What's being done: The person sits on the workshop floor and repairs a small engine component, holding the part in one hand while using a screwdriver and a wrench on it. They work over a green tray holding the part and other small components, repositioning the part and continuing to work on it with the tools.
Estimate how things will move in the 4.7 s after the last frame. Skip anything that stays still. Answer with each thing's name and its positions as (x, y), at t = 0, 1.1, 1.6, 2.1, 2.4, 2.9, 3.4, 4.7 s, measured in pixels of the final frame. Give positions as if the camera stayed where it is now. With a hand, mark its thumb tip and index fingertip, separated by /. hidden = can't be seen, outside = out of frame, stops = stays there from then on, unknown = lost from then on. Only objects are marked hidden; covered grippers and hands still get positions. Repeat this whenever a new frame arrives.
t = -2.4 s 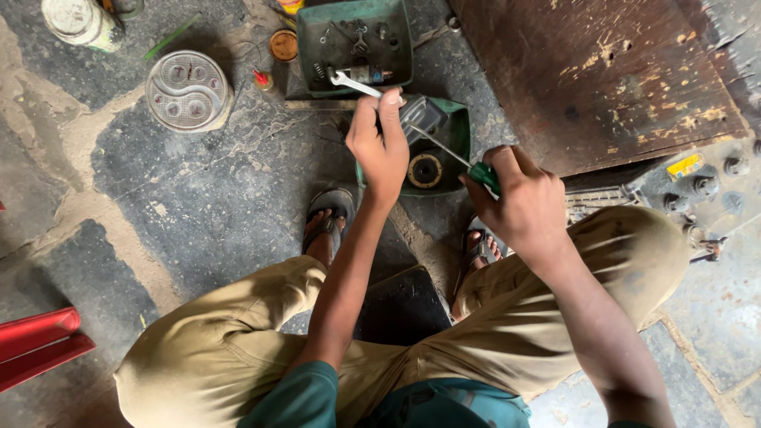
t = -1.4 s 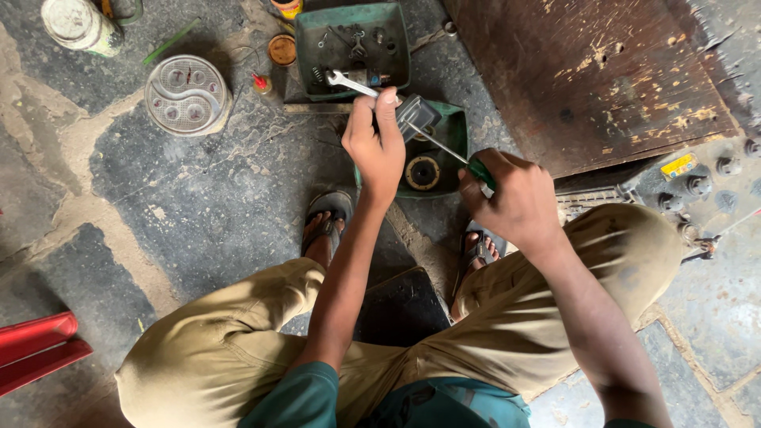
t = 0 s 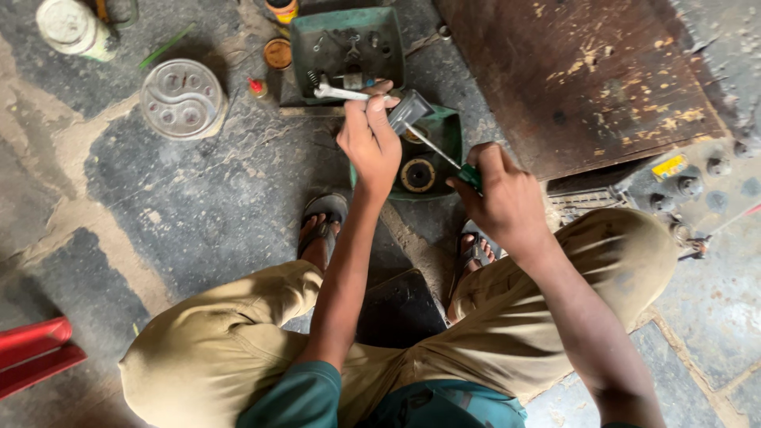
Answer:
silver open-ended wrench: (352, 95) (429, 102) (436, 118) (438, 123) (463, 123) (398, 46) (431, 50) (360, 48)
green-handled screwdriver: (458, 168) (501, 95) (488, 101) (476, 113) (483, 116) (520, 93) (512, 106) (496, 97)
black snail-shaped horn part: (407, 109) (435, 41) (435, 42) (437, 46) (442, 55) (475, 71) (504, 72) (441, 60)
left hand: (371, 94)/(375, 92) (448, 78)/(426, 65) (447, 102)/(437, 77) (449, 106)/(440, 83) (467, 82)/(462, 81) (423, 50)/(430, 56) (456, 59)/(465, 65) (385, 48)/(395, 56)
right hand: (452, 175)/(475, 158) (498, 117)/(499, 81) (492, 152)/(486, 110) (495, 156)/(487, 107) (501, 149)/(491, 110) (501, 117)/(504, 111) (495, 98)/(512, 83) (480, 112)/(481, 104)

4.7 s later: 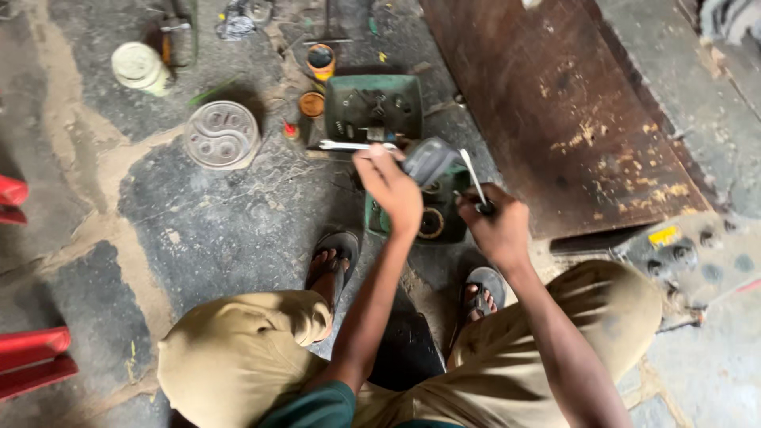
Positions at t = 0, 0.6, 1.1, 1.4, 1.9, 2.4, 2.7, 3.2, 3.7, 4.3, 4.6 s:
silver open-ended wrench: (354, 146) (374, 144) (424, 147) (430, 172) (417, 156) (420, 151) (421, 149) (415, 148) (379, 137) (368, 133) (376, 134)
green-handled screwdriver: (480, 194) (492, 170) (532, 162) (538, 167) (516, 176) (516, 178) (514, 178) (506, 178) (470, 192) (439, 204) (437, 203)
black snail-shaped horn part: (428, 160) (445, 170) (484, 179) (485, 181) (466, 187) (469, 179) (470, 176) (462, 177) (425, 172) (406, 158) (410, 159)
left hand: (377, 148)/(387, 154) (384, 146)/(402, 157) (453, 157)/(452, 144) (458, 168)/(453, 160) (447, 157)/(438, 164) (445, 151)/(443, 153) (443, 157)/(458, 156) (434, 149)/(444, 162) (396, 139)/(405, 151) (386, 132)/(391, 146) (394, 135)/(396, 140)
right hand: (465, 206)/(467, 198) (460, 177)/(466, 177) (476, 194)/(481, 177) (476, 197)/(482, 176) (460, 205)/(471, 182) (464, 196)/(475, 178) (464, 193)/(475, 177) (458, 196)/(466, 179) (454, 221)/(448, 200) (443, 214)/(430, 206) (441, 213)/(429, 207)

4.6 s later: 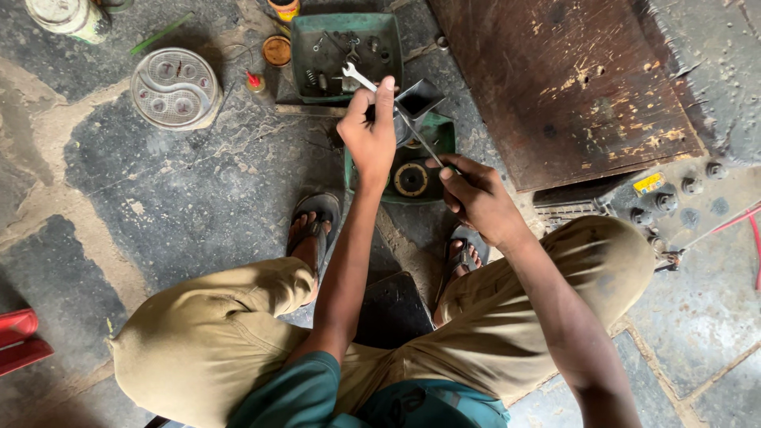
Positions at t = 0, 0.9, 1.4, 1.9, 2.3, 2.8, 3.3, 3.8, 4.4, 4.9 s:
silver open-ended wrench: (367, 84) (373, 88) (375, 93) (377, 91) (376, 107) (370, 118) (366, 118) (373, 113) (365, 112) (376, 109)
green-handled screwdriver: (438, 162) (442, 161) (444, 163) (442, 161) (444, 176) (433, 178) (419, 171) (442, 174) (440, 172) (447, 173)
black snail-shaped horn part: (407, 113) (409, 115) (411, 119) (410, 118) (412, 132) (407, 140) (402, 135) (406, 134) (401, 129) (404, 127)
left hand: (388, 85)/(390, 91) (391, 88)/(387, 99) (393, 94)/(388, 101) (395, 93)/(388, 107) (395, 108)/(389, 111) (387, 115)/(384, 123) (382, 112)/(375, 117) (389, 110)/(381, 120) (384, 109)/(378, 106) (389, 107)/(382, 109)
right hand: (443, 172)/(428, 166) (444, 170)/(429, 165) (449, 170)/(432, 170) (447, 169)/(431, 167) (444, 180)/(433, 173) (436, 192)/(432, 174) (440, 195)/(430, 164) (442, 181)/(446, 188) (443, 180)/(446, 169) (447, 185)/(453, 172)

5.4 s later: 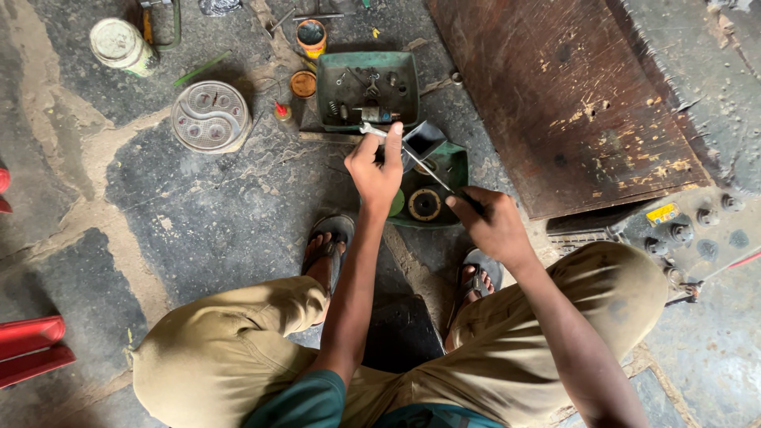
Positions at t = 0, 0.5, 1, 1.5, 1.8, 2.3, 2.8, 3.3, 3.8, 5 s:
silver open-ended wrench: (380, 133) (390, 135) (380, 136) (367, 122) (375, 119) (380, 124) stops
green-handled screwdriver: (449, 190) (452, 194) (451, 193) (445, 188) (448, 187) (447, 189) (442, 192) (436, 194) (434, 187) (446, 188)
left hand: (398, 127)/(391, 137) (406, 131)/(399, 139) (397, 131)/(392, 141) (386, 120)/(386, 121) (394, 119)/(385, 146) (397, 120)/(393, 133) (398, 127)/(393, 131) (397, 129)/(389, 137) (393, 127)/(387, 134) (397, 123)/(394, 130)
right hand: (450, 201)/(453, 204) (453, 202)/(453, 218) (455, 201)/(461, 184) (456, 203)/(449, 188) (452, 195)/(449, 189) (455, 198)/(444, 187) (448, 199)/(438, 188) (446, 211)/(434, 188) (440, 204)/(438, 181) (450, 195)/(442, 182)

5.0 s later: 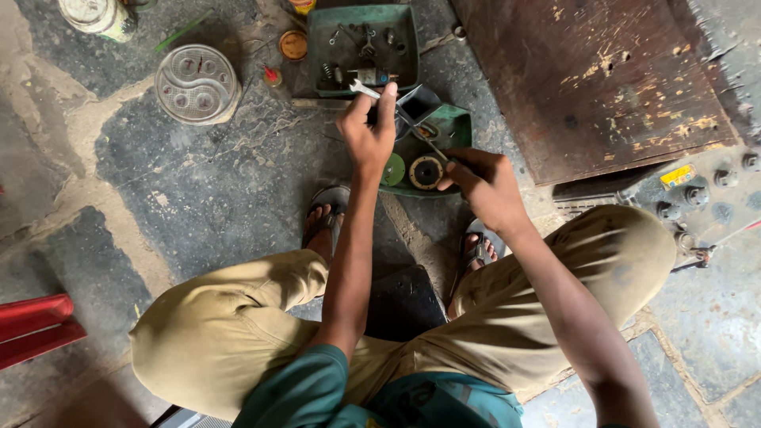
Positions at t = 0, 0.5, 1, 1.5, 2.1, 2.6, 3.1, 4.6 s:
green-handled screwdriver: (446, 159) (439, 157) (448, 153) (445, 150) (446, 143) (445, 140) (444, 136) (460, 144)
black snail-shaped horn part: (408, 113) (409, 119) (410, 102) (412, 104) (411, 101) (409, 102) (415, 104) (421, 100)
left hand: (393, 89)/(389, 97) (392, 94)/(386, 100) (391, 83)/(385, 80) (395, 80)/(386, 87) (395, 75)/(387, 78) (392, 76)/(383, 75) (398, 79)/(390, 84) (402, 83)/(396, 83)
right hand: (451, 167)/(442, 153) (460, 175)/(447, 149) (450, 155)/(449, 165) (446, 156)/(455, 168) (455, 148)/(451, 157) (447, 154)/(459, 148) (452, 154)/(454, 141) (459, 151)/(465, 144)

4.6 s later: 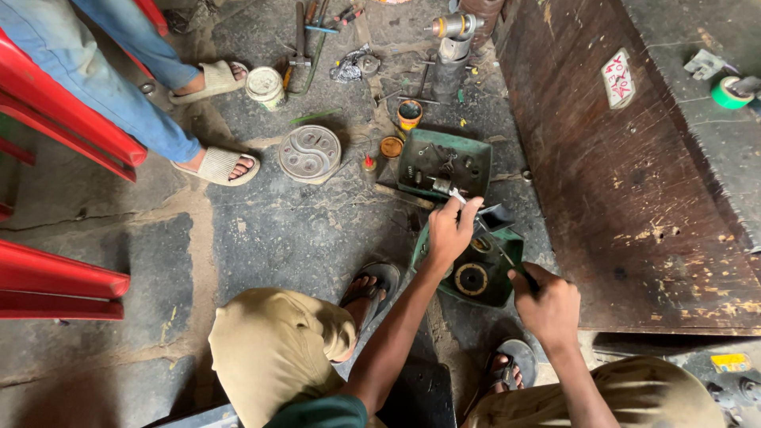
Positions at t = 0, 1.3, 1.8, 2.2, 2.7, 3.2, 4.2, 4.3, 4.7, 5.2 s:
silver open-ended wrench: (461, 200) (455, 195) (453, 195) (461, 198) (456, 200) (454, 199) (472, 185) (475, 183) (467, 196) (467, 196)
green-handled screwdriver: (515, 266) (508, 262) (504, 262) (513, 266) (513, 271) (511, 268) (525, 251) (532, 250) (523, 256) (524, 257)
black snail-shaped horn part: (489, 220) (484, 218) (479, 218) (484, 217) (483, 220) (482, 218) (502, 199) (508, 198) (496, 208) (495, 207)
left hand: (477, 202)/(471, 201) (472, 200)/(470, 199) (470, 196)/(466, 199) (475, 200)/(470, 200) (474, 202)/(470, 202) (472, 200)/(464, 204) (493, 181)/(478, 194) (496, 181)/(482, 191) (487, 190)/(474, 201) (487, 189)/(475, 199)
right hand: (513, 272)/(519, 268) (506, 276)/(519, 261) (512, 274)/(515, 259) (517, 280)/(516, 267) (513, 283)/(516, 274) (509, 276)/(521, 265) (527, 266)/(536, 249) (528, 262)/(542, 249) (525, 267)/(534, 257) (524, 268)/(534, 257)

